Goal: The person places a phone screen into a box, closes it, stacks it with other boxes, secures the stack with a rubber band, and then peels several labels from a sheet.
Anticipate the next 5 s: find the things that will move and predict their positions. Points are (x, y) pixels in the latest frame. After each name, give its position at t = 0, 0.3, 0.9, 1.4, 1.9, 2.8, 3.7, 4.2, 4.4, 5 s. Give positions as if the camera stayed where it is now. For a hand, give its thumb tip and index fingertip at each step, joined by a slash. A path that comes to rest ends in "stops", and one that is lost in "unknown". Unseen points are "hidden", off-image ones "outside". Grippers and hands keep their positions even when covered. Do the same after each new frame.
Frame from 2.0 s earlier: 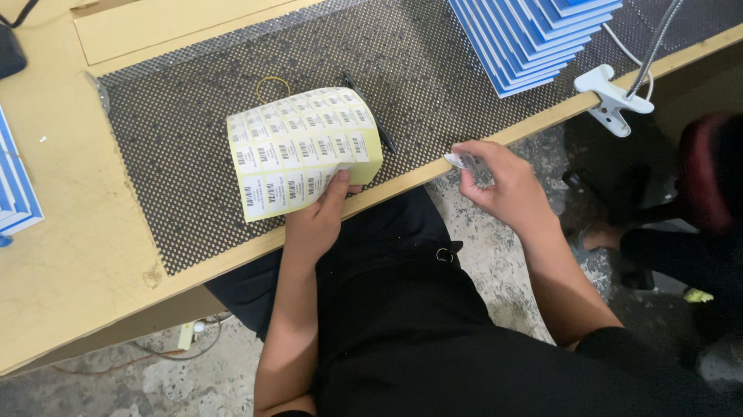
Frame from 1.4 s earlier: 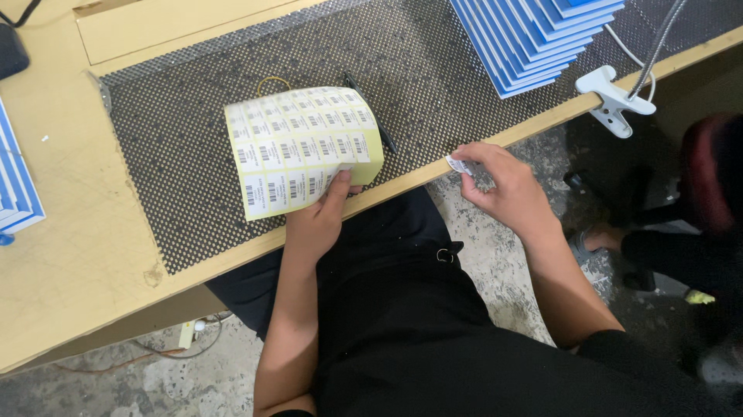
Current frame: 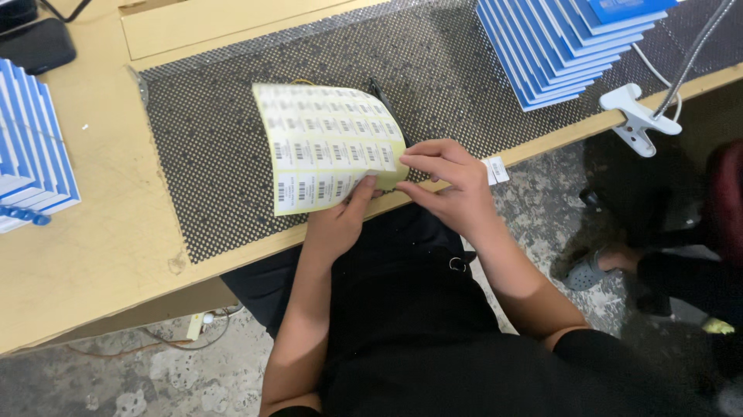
yellow barcode label sheet: (331, 145) (331, 145) (337, 133) (342, 143) (341, 140) (347, 155) (347, 171) (346, 166) (345, 163) (345, 180)
white barcode label: (387, 154) (381, 163) (458, 147) (476, 176) (475, 181) hidden hidden hidden hidden hidden
white barcode label: hidden hidden (399, 129) (399, 129) (399, 129) (399, 129) (399, 129) (399, 129) (406, 140) (449, 113)
left hand: (375, 182)/(381, 177) (379, 184)/(374, 159) (373, 186)/(361, 151) (376, 184)/(363, 152) (377, 186)/(369, 160) (378, 202)/(384, 183) (318, 218)/(325, 193) (319, 217)/(328, 195) (319, 218)/(329, 197) (314, 218)/(323, 194)
right hand: (399, 185)/(403, 164) (392, 186)/(396, 167) (462, 163)/(468, 155) (467, 188)/(465, 175) (468, 195)/(463, 181) (403, 158)/(403, 118) (399, 175)/(396, 161) (390, 194)/(391, 154) (395, 183)/(400, 151) (442, 135)/(447, 133)

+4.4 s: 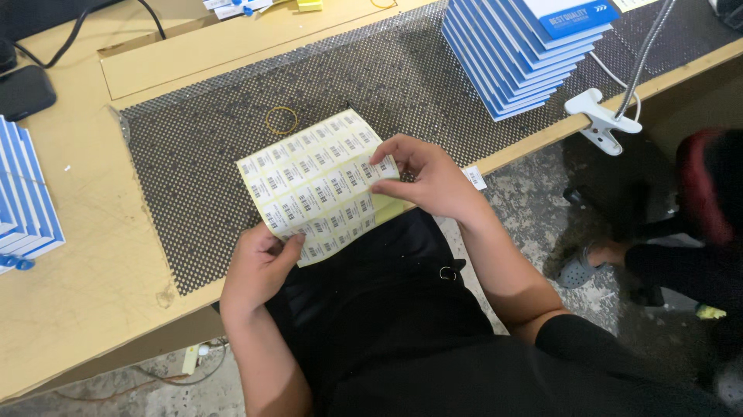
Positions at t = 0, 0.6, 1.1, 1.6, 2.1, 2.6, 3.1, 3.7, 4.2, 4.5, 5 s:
yellow barcode label sheet: (324, 188) (326, 204) (318, 199) (318, 200) (320, 199) (317, 196) (323, 199) (326, 208) (325, 194) (317, 201) (313, 203)
white barcode label: (369, 170) (408, 141) (444, 190) (442, 193) (439, 196) (430, 198) hidden hidden hidden hidden hidden
white barcode label: (373, 167) (373, 167) (373, 167) (373, 167) (373, 167) (373, 167) (373, 167) (365, 203) (375, 199) stops
right hand: (373, 204)/(375, 173) (414, 154)/(418, 153) (439, 203)/(435, 191) (436, 207)/(434, 195) (433, 209)/(433, 198) (427, 220)/(428, 207) (389, 212)/(392, 170) (384, 215)/(380, 198) (395, 218)/(389, 182) (390, 210)/(385, 190) (385, 211)/(376, 197)

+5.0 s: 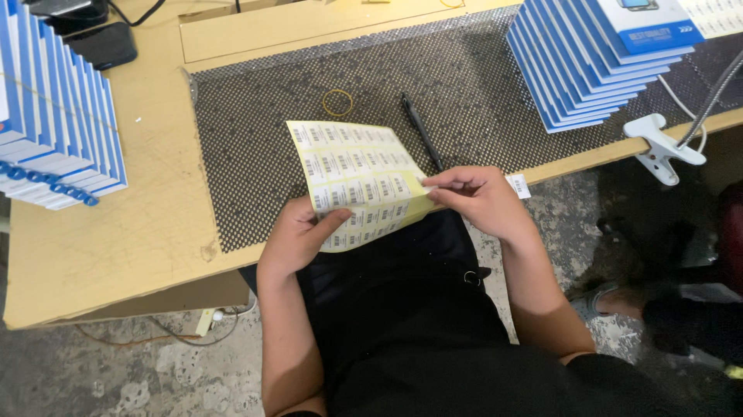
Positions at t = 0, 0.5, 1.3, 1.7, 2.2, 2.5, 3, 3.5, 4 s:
yellow barcode label sheet: (362, 184) (366, 177) (372, 178) (373, 177) (374, 176) (373, 177) (375, 176) (372, 175) (367, 203)
white barcode label: (425, 183) (425, 182) (474, 196) (475, 197) (473, 199) (466, 198) (464, 200) hidden hidden
right hand: (430, 203)/(423, 188) (426, 207)/(427, 192) (469, 211)/(465, 196) (469, 212)/(465, 199) (466, 213)/(463, 201) (463, 227)/(461, 213) (479, 227)/(473, 216) (428, 215)/(444, 153) (410, 218)/(411, 187)

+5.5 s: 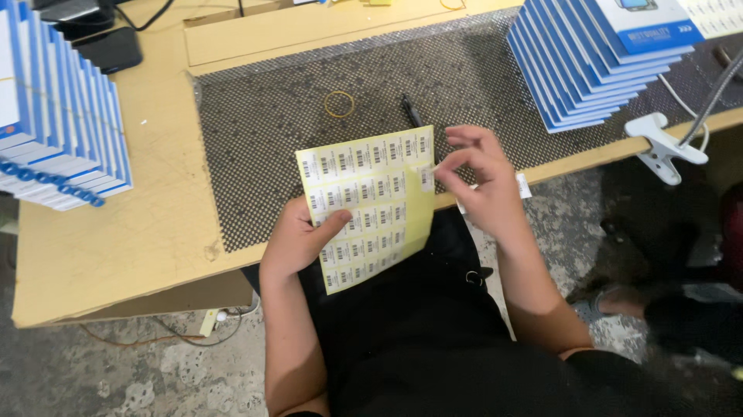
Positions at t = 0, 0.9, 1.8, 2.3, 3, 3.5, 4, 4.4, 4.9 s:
white barcode label: (426, 178) (460, 199) (457, 202) stops
white barcode label: (438, 157) (438, 157) (438, 157) (438, 157) (431, 183) (430, 184) (428, 195) (425, 189) (438, 196)
left hand: (355, 213)/(362, 206) (356, 213)/(362, 205) (353, 212)/(360, 205) (353, 216)/(361, 206) (351, 220)/(359, 209) (353, 219)/(360, 208) (352, 219)/(358, 213) (355, 219)/(361, 211) (330, 209)/(322, 161)
right hand: (438, 175)/(443, 173) (459, 214)/(451, 189) (458, 220)/(450, 199) (437, 229)/(446, 187) (423, 210)/(422, 197) (432, 204)/(428, 187) (424, 220)/(433, 199) (434, 206)/(439, 200) (452, 207)/(452, 193)

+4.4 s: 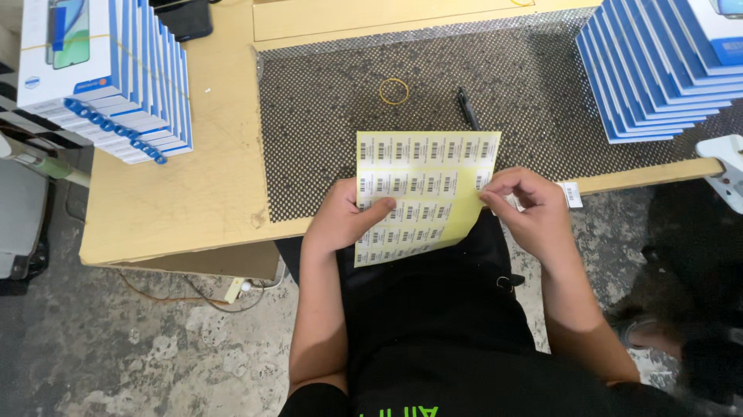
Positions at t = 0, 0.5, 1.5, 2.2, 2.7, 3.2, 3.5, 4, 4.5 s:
yellow barcode label sheet: (423, 195) (403, 197) (402, 197) (402, 196) (402, 197) (402, 195) (402, 195) (403, 196) (411, 200)
white barcode label: (483, 181) (490, 192) (500, 195) (496, 199) (493, 200) (491, 203) (485, 204) stops
left hand: (402, 204)/(408, 197) (376, 192)/(374, 145) (373, 194)/(374, 142) (372, 192)/(372, 143) (372, 193)/(373, 144) (374, 192)/(374, 142) (372, 192)/(372, 140) (372, 194)/(372, 137) (378, 202)/(376, 148)
right hand: (479, 203)/(485, 198) (497, 206)/(500, 192) (497, 205)/(489, 192) (484, 211)/(483, 193) (483, 213)/(482, 196) (480, 217)/(478, 199) (478, 220)/(475, 203) (480, 232)/(482, 215) (453, 187)/(462, 153)

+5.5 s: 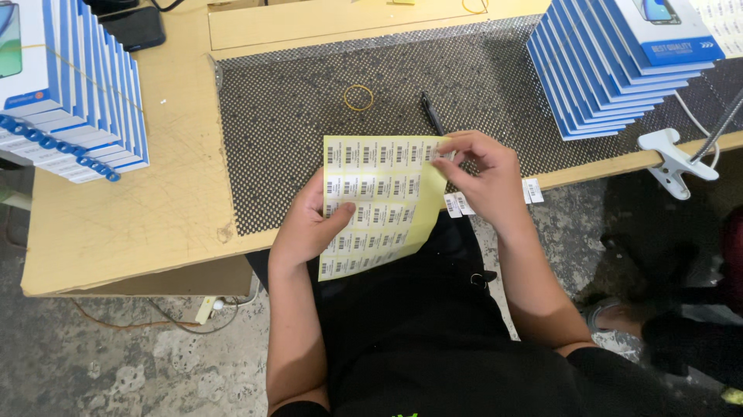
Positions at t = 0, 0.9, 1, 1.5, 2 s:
yellow barcode label sheet: (383, 205) (353, 203) (332, 198) stops
white barcode label: (432, 153) (432, 172) (424, 187) (425, 198) (432, 201)
left hand: (355, 209)/(358, 167) (322, 207)/(317, 154) (298, 201)/(291, 151) (302, 201)/(268, 140) (302, 201)/(267, 139)
right hand: (434, 169)/(439, 157) (452, 182)/(458, 176) (444, 199)/(445, 189) (437, 213)/(437, 202) (442, 217)/(440, 206)

